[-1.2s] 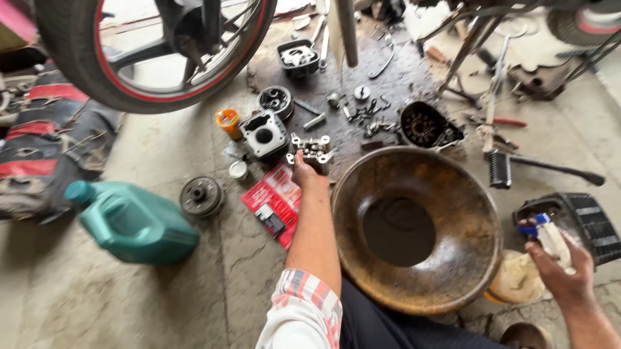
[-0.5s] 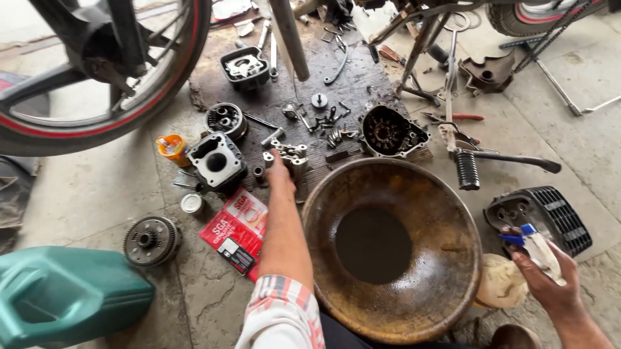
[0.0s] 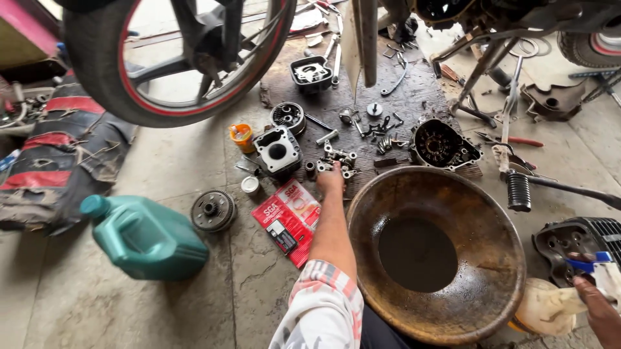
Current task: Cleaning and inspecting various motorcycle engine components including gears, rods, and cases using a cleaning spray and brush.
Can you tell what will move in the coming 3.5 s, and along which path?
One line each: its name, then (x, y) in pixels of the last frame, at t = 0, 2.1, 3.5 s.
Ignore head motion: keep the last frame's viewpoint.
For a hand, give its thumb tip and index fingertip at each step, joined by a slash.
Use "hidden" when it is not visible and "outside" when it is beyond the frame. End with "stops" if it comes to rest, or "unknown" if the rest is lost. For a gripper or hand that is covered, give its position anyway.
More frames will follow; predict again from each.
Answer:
silver rocker arm assembly: (337, 161) (326, 187) (326, 187)
spray bottle with blue nozzle: (555, 302) outside outside
left hand: (338, 161)/(335, 179) outside (491, 307)/(512, 288)
right hand: (577, 278)/(567, 276) outside outside

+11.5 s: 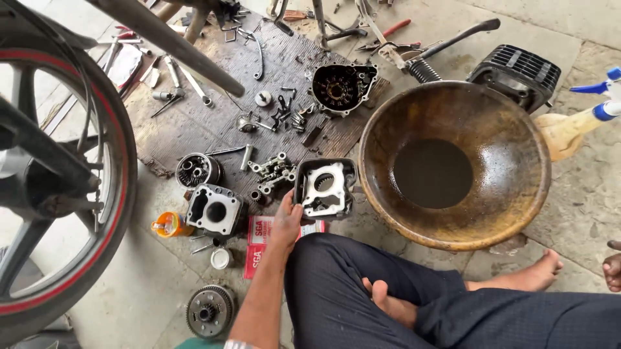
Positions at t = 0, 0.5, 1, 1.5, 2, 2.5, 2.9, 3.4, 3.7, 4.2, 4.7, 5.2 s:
spray bottle with blue nozzle: (571, 128) (571, 128) (571, 128) (571, 128) (571, 128) (571, 128) (571, 128) (571, 128) (570, 104) outside (575, 230) (578, 229)
black cover filled with bolts: (325, 189) (339, 194) (333, 192) stops
silver metal gasket: (324, 190) (339, 193) (342, 190) (275, 214) (276, 231) stops
small toothed gear: hidden hidden hidden (342, 205) (369, 193) (401, 179) (428, 166) (427, 167) (427, 167) (436, 169) (460, 182) (471, 190)
left hand: (301, 206)/(300, 190) (316, 204)/(314, 187) (350, 221)/(344, 186) (293, 239)/(282, 214) (344, 196)/(340, 190) (328, 187)/(320, 184) (413, 173)/(415, 157) (417, 159)/(413, 154) (413, 151)/(434, 142) (425, 156)/(438, 145) (435, 160)/(466, 157) (466, 204)/(475, 164)

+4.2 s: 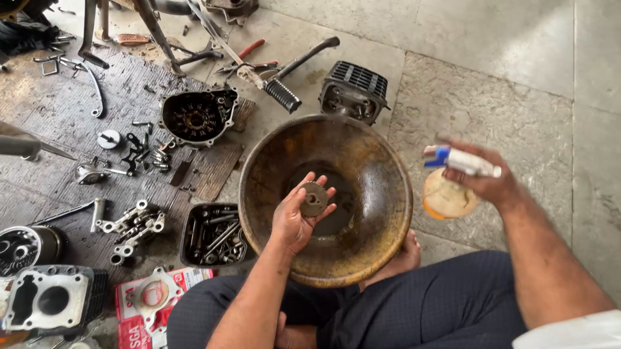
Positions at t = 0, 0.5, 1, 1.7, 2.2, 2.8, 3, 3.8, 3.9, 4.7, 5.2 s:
spray bottle with blue nozzle: (454, 182) (427, 234) (428, 234) (430, 237) stops
small toothed gear: (311, 200) (332, 212) (342, 217) (339, 210) (334, 215) (314, 218) (327, 221) (339, 210) (338, 210) (345, 214) (344, 217)
left hand: (300, 189)/(311, 173) (306, 193)/(335, 184) (341, 232)/(344, 189) (339, 235)/(336, 183) (326, 199)/(334, 194) (297, 193)/(318, 211) (319, 200)/(334, 199) (346, 230)/(336, 185) (350, 227)/(338, 186) (347, 224)/(343, 194) (326, 208)/(338, 199)
right hand: (444, 175)/(439, 145) (383, 244)/(366, 219) (379, 242)/(362, 215) (376, 243)/(367, 221) (376, 245)/(367, 224) (379, 244)/(366, 222) (378, 246)/(363, 222) (376, 238)/(365, 214) (378, 240)/(368, 224) (375, 239)/(366, 218) (378, 245)/(365, 220)

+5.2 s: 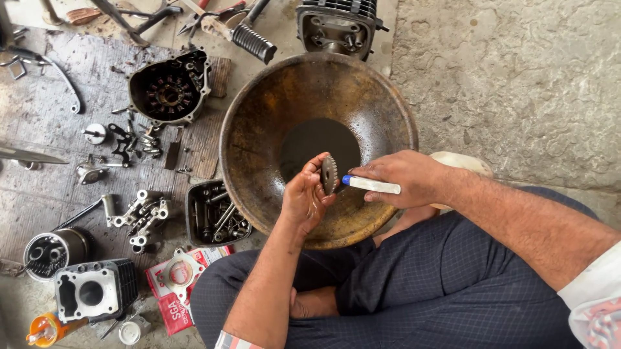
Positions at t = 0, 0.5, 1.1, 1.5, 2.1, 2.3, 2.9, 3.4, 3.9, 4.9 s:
small toothed gear: (329, 174) (322, 171) (325, 171) (320, 168) (328, 164) (323, 164) (181, 163) (198, 150) stops
left hand: (309, 168)/(322, 155) (294, 156)/(326, 143) (307, 158)/(327, 142) (302, 162)/(312, 146) (310, 161)/(327, 160) (317, 166)/(322, 155) (173, 167)/(169, 169) (181, 160)/(169, 158) (214, 194)/(218, 191) (202, 208)/(194, 197)
right hand: (367, 198)/(351, 173) (367, 200)/(358, 180) (367, 191)/(356, 168) (369, 184)/(363, 170) (369, 188)/(357, 169) (368, 184)/(357, 156) (382, 172)/(369, 145) (380, 163)/(376, 137) (381, 164)/(372, 138) (384, 158)/(375, 133)

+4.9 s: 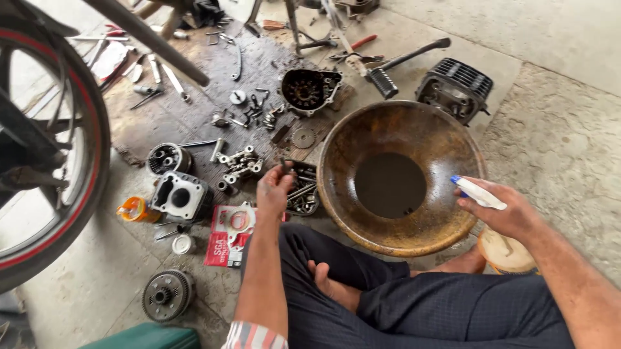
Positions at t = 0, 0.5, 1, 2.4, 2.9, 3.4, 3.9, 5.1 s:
spray bottle with blue nozzle: (499, 231) (486, 227) (482, 228) (486, 230) stops
small dark metal rod piece: (286, 167) (407, 188) (409, 191) (399, 187) (401, 186) (401, 186) (403, 191) (369, 151)
left hand: (289, 176)/(288, 164) (396, 193)/(404, 186) (392, 196)/(407, 183) (398, 189)/(405, 181) (401, 189)/(407, 179) (403, 190)/(402, 182) (405, 196)/(403, 170) (370, 151)/(370, 141)
right hand: (461, 203)/(460, 180) (437, 219)/(431, 197) (427, 216)/(430, 200) (430, 217)/(430, 200) (430, 220)/(432, 208) (430, 220)/(430, 207) (430, 221)/(427, 199) (441, 217)/(436, 194)

